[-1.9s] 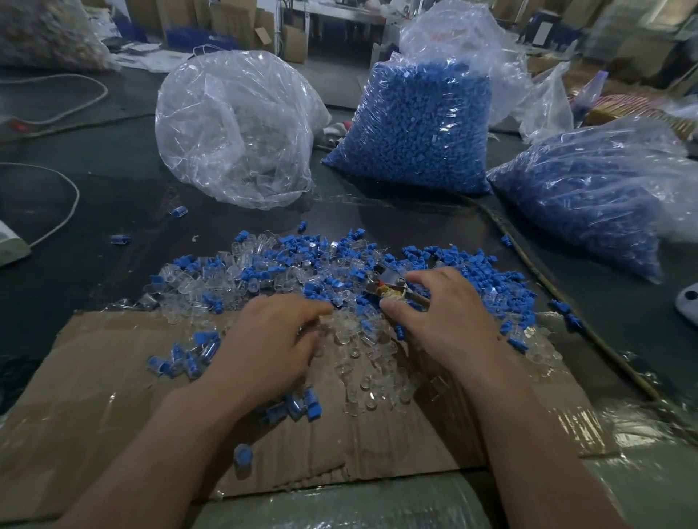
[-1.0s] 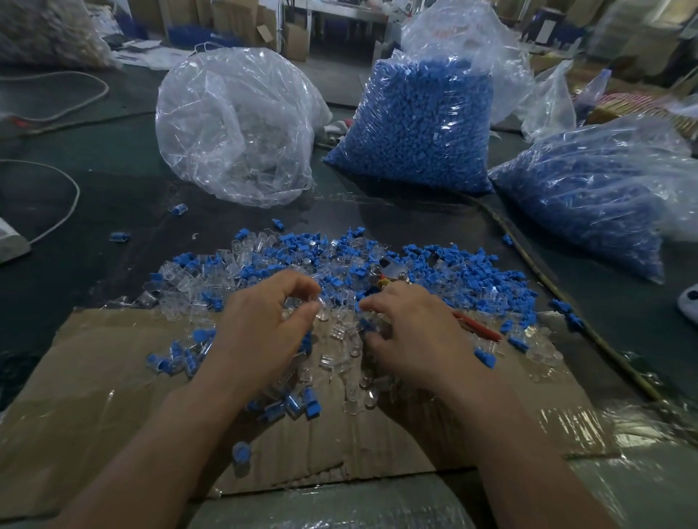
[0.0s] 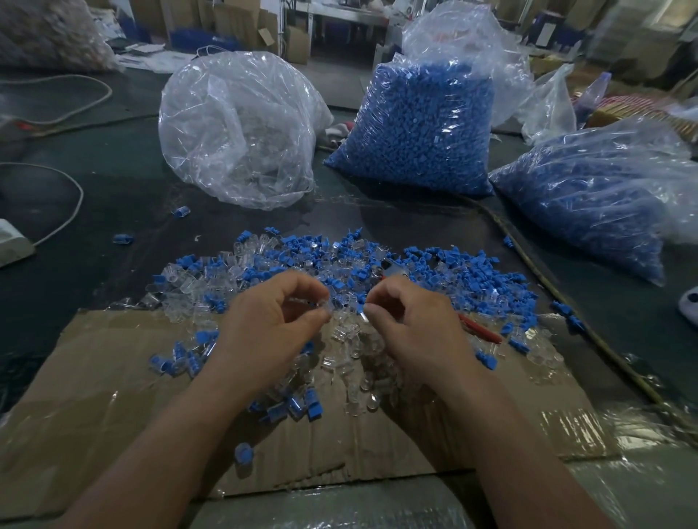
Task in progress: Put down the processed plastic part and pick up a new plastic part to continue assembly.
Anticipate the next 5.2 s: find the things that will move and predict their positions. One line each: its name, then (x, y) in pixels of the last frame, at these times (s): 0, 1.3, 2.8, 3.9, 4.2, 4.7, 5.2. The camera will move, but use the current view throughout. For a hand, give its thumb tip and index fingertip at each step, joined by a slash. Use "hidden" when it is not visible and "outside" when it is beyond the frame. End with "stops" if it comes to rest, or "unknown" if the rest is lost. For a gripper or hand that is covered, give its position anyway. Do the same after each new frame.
small blue plastic insert: (362, 307) (346, 301) (342, 297) stops
right hand: (355, 302)/(359, 304) (348, 307)/(343, 292) (344, 300)/(340, 285) (335, 308)/(340, 285) (334, 310)/(333, 291) (337, 308)/(331, 290) (334, 310)/(337, 285)

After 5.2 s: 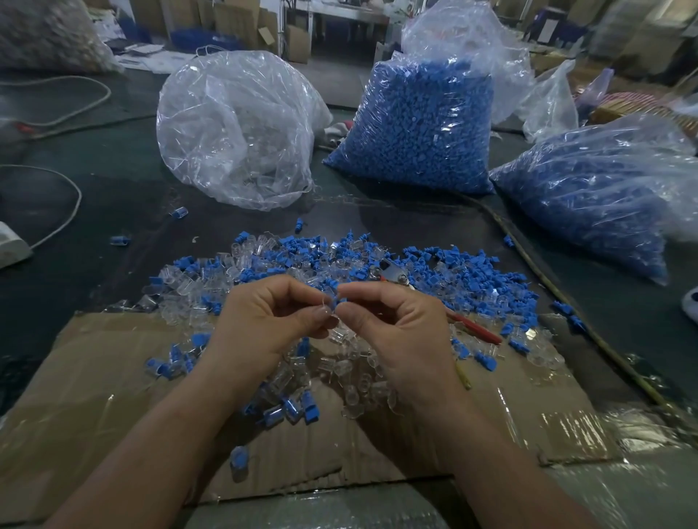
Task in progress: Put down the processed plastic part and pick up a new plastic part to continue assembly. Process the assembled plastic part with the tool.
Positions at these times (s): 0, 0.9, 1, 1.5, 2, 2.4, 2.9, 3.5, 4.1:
pliers with red and yellow handles: (452, 316) (452, 316) (452, 316) (452, 316) (452, 316) (452, 316) (452, 316) (416, 307) (413, 306)
small blue plastic insert: (335, 302) (331, 306) (330, 306) (327, 314) (323, 313) (324, 317) (327, 319) (327, 313) (325, 310)
small clear plastic housing: (328, 305) (326, 308) (325, 308) (323, 315) (318, 315) (319, 317) (323, 319) hidden hidden
left hand: (330, 317)/(332, 303) (321, 311)/(330, 308) (321, 313)/(334, 312) (325, 325)/(330, 315) (322, 323)/(320, 319) (319, 324)/(321, 324) (324, 328)/(326, 324) (324, 322)/(322, 322) (321, 317)/(319, 314)
right hand: (330, 312)/(333, 287) (325, 317)/(328, 278) (325, 317)/(335, 272) (319, 324)/(324, 281) (322, 332)/(317, 299) (322, 329)/(317, 294) (329, 325)/(326, 290) (400, 321)/(431, 279) (388, 320)/(419, 306)

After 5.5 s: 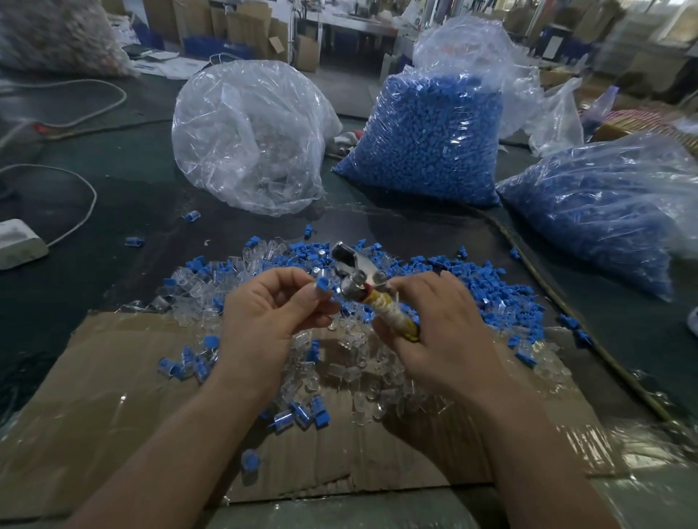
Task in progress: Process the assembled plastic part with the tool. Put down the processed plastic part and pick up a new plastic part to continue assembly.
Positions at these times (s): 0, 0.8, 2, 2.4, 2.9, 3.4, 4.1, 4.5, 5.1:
pliers with red and yellow handles: (387, 305) (379, 317) (418, 307) (421, 307) (416, 311) (411, 310) (479, 331) stops
small blue plastic insert: (323, 284) (321, 285) (221, 413) (221, 413) hidden hidden hidden hidden hidden
small clear plastic housing: (321, 290) (320, 292) (218, 424) (218, 424) hidden hidden hidden hidden hidden
small blue plastic insert: hidden hidden hidden hidden hidden (329, 355) (331, 351) (353, 320) (367, 301)
small clear plastic housing: hidden hidden hidden hidden hidden hidden (322, 344) (329, 317) (341, 306)
left hand: (321, 294)/(321, 287) (324, 292)/(321, 285) (244, 284)/(254, 301) (254, 296)/(242, 333) (341, 324)/(322, 302) (329, 337)/(332, 318) (333, 340)/(336, 340) (332, 317)/(335, 309) (333, 311)/(342, 296)
right hand: (365, 317)/(379, 286) (353, 330)/(364, 299) (389, 323)/(414, 296) (395, 326)/(423, 296) (395, 321)/(424, 294) (367, 309)/(375, 287) (315, 348)/(319, 334) (339, 324)/(350, 323) (358, 309)/(358, 294)

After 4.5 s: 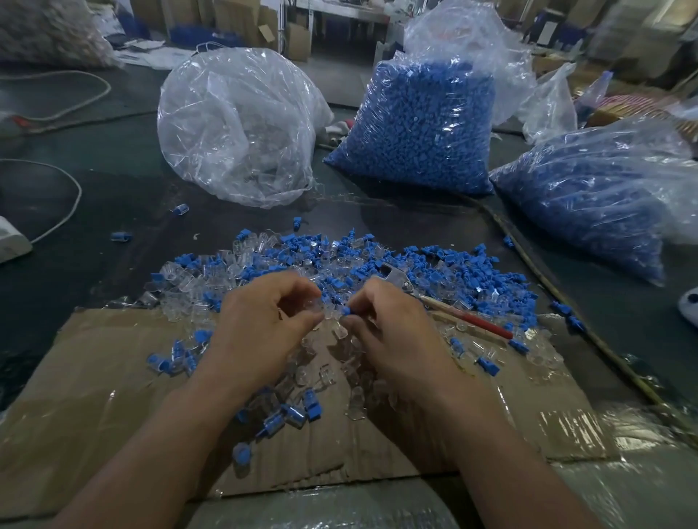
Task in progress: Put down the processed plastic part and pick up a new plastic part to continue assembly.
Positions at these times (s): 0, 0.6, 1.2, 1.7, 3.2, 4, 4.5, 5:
small blue plastic insert: (346, 311) (359, 292) (343, 298) (339, 307) (331, 319) (331, 317) (333, 321) (326, 306)
small clear plastic housing: (321, 309) (332, 297) (335, 304) (331, 310) (327, 319) (326, 318) (328, 322) hidden
left hand: (324, 309)/(327, 300) (324, 302)/(333, 287) (327, 303)/(339, 299) (323, 304)/(339, 304) (329, 330)/(329, 323) (326, 330)/(329, 325) (330, 332)/(332, 326) (324, 314)/(322, 312)
right hand: (331, 316)/(342, 315) (350, 300)/(348, 284) (341, 305)/(340, 293) (336, 315)/(333, 300) (323, 334)/(320, 309) (327, 325)/(322, 294) (331, 327)/(324, 296) (398, 277)/(401, 261)

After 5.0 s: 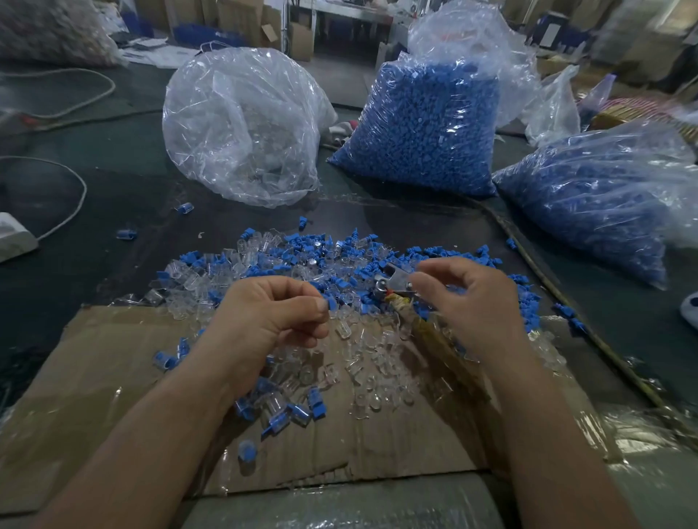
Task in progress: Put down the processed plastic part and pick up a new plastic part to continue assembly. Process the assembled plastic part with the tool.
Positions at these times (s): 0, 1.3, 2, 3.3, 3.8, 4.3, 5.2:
pliers with red and yellow handles: (423, 311) (418, 282) (372, 304) (386, 301) (416, 293) (414, 298) (414, 299)
small blue plastic insert: (330, 305) (319, 279) (311, 270) (246, 376) stops
small clear plastic housing: hidden (315, 286) (310, 278) (239, 385) stops
left hand: (328, 313)/(326, 312) (317, 288)/(315, 284) (311, 278)/(312, 271) (277, 264)/(277, 253) (232, 280)/(242, 296) (258, 292)/(256, 325) (285, 287)/(283, 249)
right hand: (402, 277)/(405, 261) (405, 302)/(410, 288) (363, 323)/(366, 290) (382, 312)/(384, 277) (391, 314)/(426, 275) (393, 312)/(426, 282) (401, 302)/(422, 282)

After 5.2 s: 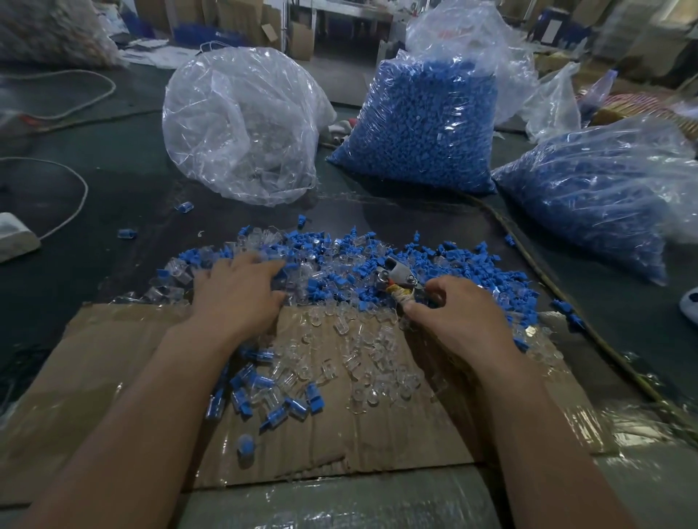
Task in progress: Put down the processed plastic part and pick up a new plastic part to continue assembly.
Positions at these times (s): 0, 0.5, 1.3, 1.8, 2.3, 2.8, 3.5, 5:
pliers with red and yellow handles: (412, 296) (417, 295) (434, 308) stops
small clear plastic housing: hidden hidden (304, 286) (295, 274) (301, 273) (305, 276) (311, 283) (315, 291)
left hand: (285, 284)/(282, 247) (321, 305)/(333, 270) (299, 279)/(308, 267) (288, 269)/(298, 257) (293, 269)/(300, 257) (300, 275)/(306, 266) (310, 281)/(316, 274) (312, 287)/(313, 288)
right hand: (400, 299)/(421, 279) (401, 299)/(420, 283) (325, 300)/(326, 278) (297, 296)/(301, 293) (301, 303)/(301, 299) (314, 309)/(321, 310) (319, 309)/(320, 302) (338, 311)/(334, 303)

